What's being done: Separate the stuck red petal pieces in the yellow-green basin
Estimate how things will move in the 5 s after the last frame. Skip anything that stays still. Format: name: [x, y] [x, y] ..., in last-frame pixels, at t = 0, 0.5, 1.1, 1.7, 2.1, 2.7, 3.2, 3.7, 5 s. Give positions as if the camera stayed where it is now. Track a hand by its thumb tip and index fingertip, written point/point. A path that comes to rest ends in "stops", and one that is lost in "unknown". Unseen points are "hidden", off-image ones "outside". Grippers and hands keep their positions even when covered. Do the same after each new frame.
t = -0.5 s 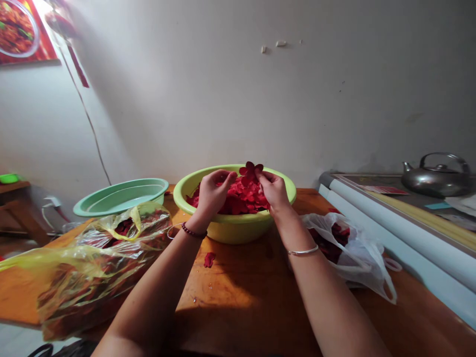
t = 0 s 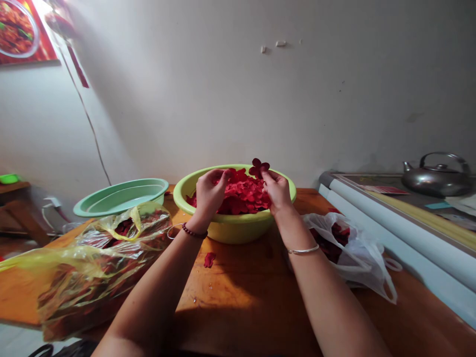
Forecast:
stack of red fabric petals: [259, 169] [249, 176] [241, 174] [238, 175] [238, 179] [236, 176] [242, 177] [241, 176] [247, 179]
left hand: [232, 171]/[233, 176] [242, 173]/[240, 169] [237, 174]/[235, 173] [238, 176]/[230, 177] [245, 179]/[225, 180] [240, 175]/[234, 170] [243, 177]/[242, 179] [238, 174]/[237, 179] [247, 181]/[246, 184]
right hand: [257, 165]/[256, 178] [243, 177]/[248, 184] [241, 180]/[246, 180] [254, 168]/[256, 165] [240, 183]/[239, 175] [254, 169]/[253, 172] [244, 178]/[244, 181] [244, 175]/[245, 179] [247, 175]/[249, 180]

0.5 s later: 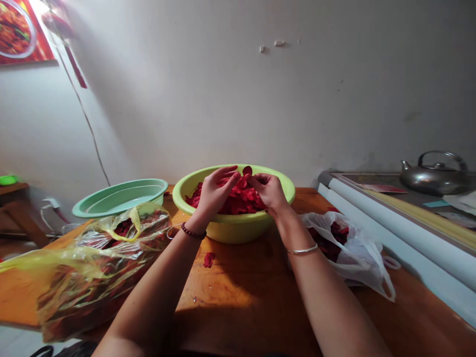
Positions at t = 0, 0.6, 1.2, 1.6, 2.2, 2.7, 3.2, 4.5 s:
stack of red fabric petals: [248, 176] [240, 173] [237, 175] [237, 179] [235, 176] [241, 177] [240, 176] [246, 179]
left hand: [241, 173]/[239, 169] [236, 174]/[234, 173] [237, 176]/[229, 177] [243, 179]/[224, 180] [239, 175]/[233, 170] [242, 176]/[241, 179] [237, 174]/[236, 179] [246, 180]/[245, 184]
right hand: [242, 177]/[247, 184] [240, 180]/[245, 180] [253, 168]/[255, 165] [239, 183]/[238, 175] [253, 169]/[252, 172] [243, 178]/[243, 181] [243, 175]/[244, 179] [246, 175]/[249, 180]

